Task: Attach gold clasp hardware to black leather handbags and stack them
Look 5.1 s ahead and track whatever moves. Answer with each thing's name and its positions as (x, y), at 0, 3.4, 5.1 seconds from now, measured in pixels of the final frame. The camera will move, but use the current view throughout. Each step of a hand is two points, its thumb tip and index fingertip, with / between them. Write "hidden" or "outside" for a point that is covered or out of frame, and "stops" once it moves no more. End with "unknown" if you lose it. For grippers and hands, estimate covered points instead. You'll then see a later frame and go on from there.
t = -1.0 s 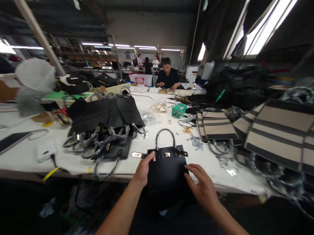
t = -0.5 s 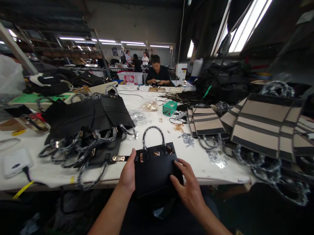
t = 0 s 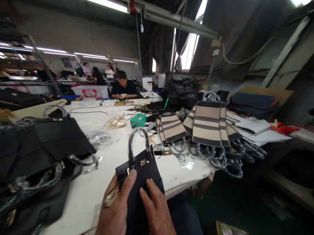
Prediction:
black handbag panel with gold turn lock: (141, 189) outside outside
left hand: (133, 172)/(130, 164) (112, 197)/(118, 188) unknown
right hand: (130, 232)/(142, 191) (168, 217)/(164, 214) unknown

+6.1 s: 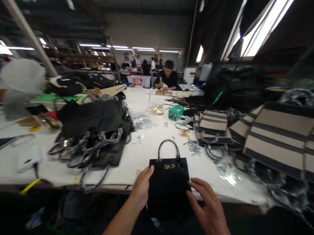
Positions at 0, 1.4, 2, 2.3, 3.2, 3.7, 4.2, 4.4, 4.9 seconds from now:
black handbag panel with beige backing: (168, 185) (158, 162) (168, 184) (166, 181) (161, 178) (159, 177) stops
small gold strap loop: hidden hidden (173, 157) (171, 159) (163, 157) (158, 157) (153, 157) stops
left hand: (155, 164)/(161, 165) (159, 169)/(151, 155) (162, 163)/(158, 158) (152, 156)/(152, 157) (147, 155)/(151, 159) (146, 155)/(151, 157) (145, 156)/(150, 156) (145, 156)/(150, 156) (146, 157)/(151, 158)

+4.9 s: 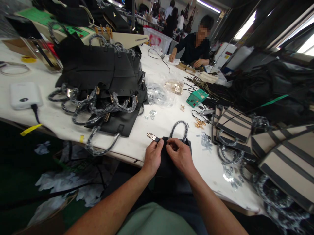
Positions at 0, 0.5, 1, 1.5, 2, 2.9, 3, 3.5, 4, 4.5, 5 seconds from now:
black handbag panel with beige backing: (172, 166) (174, 167) (177, 163) (180, 158) (178, 161) (179, 168) (175, 167) (177, 154) (179, 177) (177, 169) (178, 167)
small gold strap loop: hidden hidden hidden hidden (193, 124) (197, 140) (184, 142) (186, 148) (188, 155) (193, 147) (190, 149)
left hand: (163, 141)/(166, 142) (164, 141)/(165, 141) (168, 135)/(166, 136) (177, 134)/(173, 135) (175, 134)/(173, 136) (174, 142)/(170, 141) (174, 142)/(171, 141) (169, 151)/(168, 147) (173, 152)/(171, 151) (175, 147)/(172, 144) (174, 146)/(172, 144)
right hand: (169, 145)/(167, 143) (167, 145)/(168, 143) (197, 129)/(196, 130) (197, 124)/(196, 124) (194, 125)/(192, 125) (195, 144)/(194, 141) (189, 144)/(186, 142) unknown

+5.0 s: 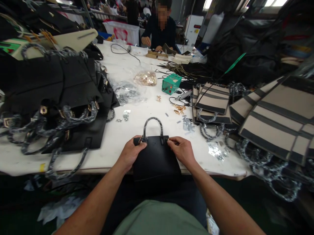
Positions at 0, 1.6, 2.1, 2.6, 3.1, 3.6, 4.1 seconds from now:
small gold strap loop: (141, 140) hidden hidden (137, 149) stops

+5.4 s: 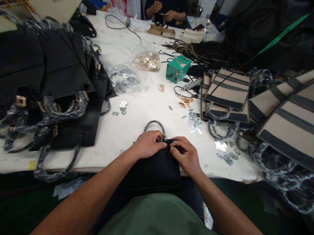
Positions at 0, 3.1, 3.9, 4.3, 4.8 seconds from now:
black handbag panel with beige backing: (156, 166) (149, 157) (148, 170) stops
small gold strap loop: (170, 147) hidden (140, 146) stops
left hand: (165, 145)/(162, 143) (143, 157)/(142, 154) (139, 150)/(144, 141) stops
right hand: (173, 148)/(170, 147) (139, 158)/(132, 154) (142, 150)/(141, 148) (143, 149)/(144, 150) (144, 149)/(143, 146)

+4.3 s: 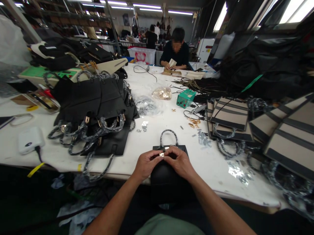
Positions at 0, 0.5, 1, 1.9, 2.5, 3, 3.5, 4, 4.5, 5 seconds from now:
small gold strap loop: (162, 155) (162, 154) (162, 155) (177, 148) (180, 148) (176, 153) (179, 140) (179, 149) stops
left hand: (162, 157)/(163, 152) (162, 157)/(163, 151) (162, 158)/(164, 153) (163, 156)/(160, 145) (168, 146)/(169, 148) (165, 145)/(170, 149) (164, 146)/(169, 148) stops
right hand: (165, 156)/(165, 158) (166, 156)/(165, 154) (167, 152)/(165, 157) (180, 150)/(178, 148) (182, 150)/(180, 147) (180, 156)/(176, 148) (182, 141)/(179, 140) (181, 152)/(177, 148) (180, 153)/(177, 150) (179, 154)/(176, 152)

